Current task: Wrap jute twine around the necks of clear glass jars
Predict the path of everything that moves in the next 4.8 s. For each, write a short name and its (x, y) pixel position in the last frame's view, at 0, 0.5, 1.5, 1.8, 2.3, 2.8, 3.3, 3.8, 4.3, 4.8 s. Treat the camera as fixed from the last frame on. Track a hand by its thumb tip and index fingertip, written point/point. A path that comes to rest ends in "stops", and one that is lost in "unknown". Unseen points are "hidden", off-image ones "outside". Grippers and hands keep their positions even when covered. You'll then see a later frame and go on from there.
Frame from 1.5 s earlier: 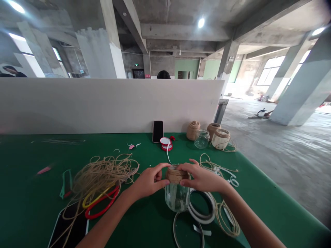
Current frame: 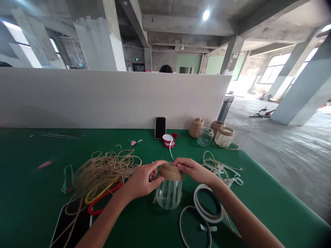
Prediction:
clear glass jar with twine-wrapped neck: (169, 188) (173, 191) (179, 192) (180, 193) (171, 195) (171, 195) (174, 196) (176, 196) (177, 198) (173, 194)
left hand: (163, 177)/(167, 163) (171, 183)/(173, 168) (175, 183)/(177, 167) (174, 183)/(176, 167) (168, 183)/(172, 169) (171, 182)/(172, 170) (175, 184)/(175, 170) (167, 184)/(170, 169) (171, 185)/(175, 170) (167, 185)/(172, 169)
right hand: (176, 165)/(174, 171) (173, 168)/(176, 179) (180, 169)/(184, 180) (181, 170)/(185, 180) (179, 171)/(177, 179) (178, 186)/(177, 178) (179, 169)/(180, 181) (182, 171)/(189, 181) (184, 176)/(188, 186) (175, 169)/(183, 181)

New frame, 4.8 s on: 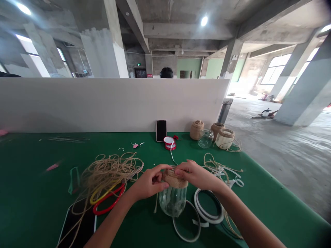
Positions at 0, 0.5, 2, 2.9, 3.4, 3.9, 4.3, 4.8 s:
clear glass jar with twine-wrapped neck: (173, 194) (170, 190) (171, 183) (172, 184) (172, 187) (172, 194) stops
thin tape ring: (186, 220) (186, 220) (199, 203) stops
white tape roll: (209, 205) (209, 205) (217, 197) stops
left hand: (167, 185)/(172, 170) (164, 181)/(167, 168) (164, 178)/(162, 171) (165, 180)/(166, 166) (166, 177)/(167, 161) (173, 186)/(174, 172) (170, 184)/(171, 170) (170, 183)/(172, 167)
right hand: (174, 170)/(183, 181) (175, 168)/(174, 174) (209, 215)/(201, 208) (173, 166)/(175, 175) (176, 166)/(176, 173) (173, 169)/(178, 180) (175, 170)/(179, 180) (179, 170)/(183, 179)

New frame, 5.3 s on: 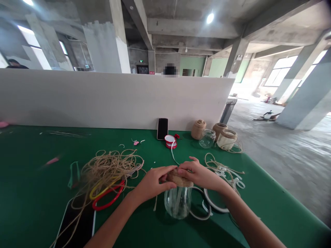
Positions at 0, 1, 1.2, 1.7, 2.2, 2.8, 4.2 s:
left hand: (177, 184)/(177, 167) (171, 183)/(172, 167) (171, 182)/(171, 172) (173, 180)/(173, 170) (171, 187)/(172, 168) (173, 189)/(173, 170) (170, 189)/(174, 172)
right hand: (178, 170)/(181, 180) (183, 168)/(185, 177) (183, 169)/(184, 178) (185, 170)/(186, 179) (184, 171)/(178, 177) (175, 172)/(175, 180) (178, 175)/(188, 183)

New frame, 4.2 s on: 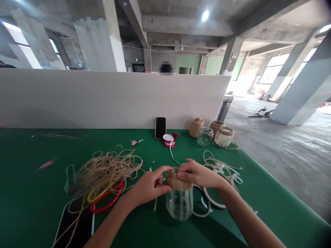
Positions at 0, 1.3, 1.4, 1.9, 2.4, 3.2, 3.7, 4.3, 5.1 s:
clear glass jar with twine-wrapped neck: (179, 196) (178, 193) (178, 193) (179, 193) (179, 194) (176, 194) (178, 193) (182, 197) (174, 191)
left hand: (170, 189)/(174, 171) (169, 181)/(171, 168) (169, 181)/(171, 167) (169, 180)/(164, 182) (173, 182)/(173, 166) (174, 186)/(170, 172) (171, 184)/(173, 168) (176, 191)/(179, 173) (168, 184)/(170, 170)
right hand: (178, 174)/(188, 182) (181, 167)/(184, 177) (181, 167)/(185, 178) (183, 167)/(188, 177) (184, 170)/(187, 179) (171, 167)/(176, 178) (178, 169)/(185, 178) (179, 174)/(183, 183) (179, 167)/(174, 173)

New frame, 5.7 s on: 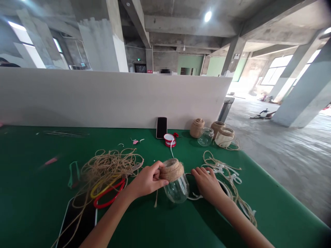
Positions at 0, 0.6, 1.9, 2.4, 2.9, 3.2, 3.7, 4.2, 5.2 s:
clear glass jar with twine-wrapped neck: (174, 182) (173, 176) (179, 174) (180, 174) (182, 175) (181, 172) (175, 161) (178, 162) (181, 163)
thin tape ring: (192, 186) (199, 184) stops
left hand: (167, 182)/(165, 174) (169, 172)/(168, 163) (175, 167)/(177, 158) (175, 165)/(178, 158) (179, 166)/(181, 155) (177, 166)/(182, 152) (174, 157)/(178, 148) (178, 159)/(178, 144) (179, 158)/(180, 146)
right hand: (201, 180)/(193, 176) (177, 157)/(169, 155) (182, 158)/(185, 162) (185, 159)/(190, 162) (182, 159)/(190, 162) (184, 157)/(189, 161) (181, 154)/(184, 158) (180, 151)/(188, 156) (180, 149)/(186, 156)

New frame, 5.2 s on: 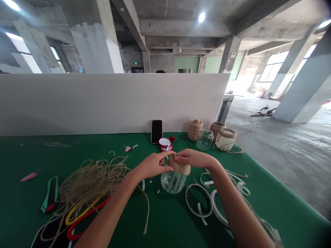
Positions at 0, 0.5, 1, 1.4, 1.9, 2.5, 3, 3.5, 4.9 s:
clear glass jar with twine-wrapped neck: (175, 175) (174, 176) (173, 185) (174, 184) (175, 184) (179, 187) (180, 185) (168, 179) (176, 181)
left hand: (173, 169)/(174, 154) (169, 165)/(172, 152) (171, 175)/(175, 163) (173, 176)/(175, 160) (169, 172)/(172, 159) (176, 176)/(177, 160) (172, 173)/(175, 161) (167, 171)/(168, 158) (173, 173)/(175, 158)
right hand: (174, 159)/(181, 166) (178, 160)/(187, 165) (176, 167)/(184, 171) (177, 163)/(186, 168) (179, 164)/(189, 168) (175, 165)/(183, 170) (180, 163)/(188, 168) (174, 162)/(178, 168) (172, 163)/(180, 169)

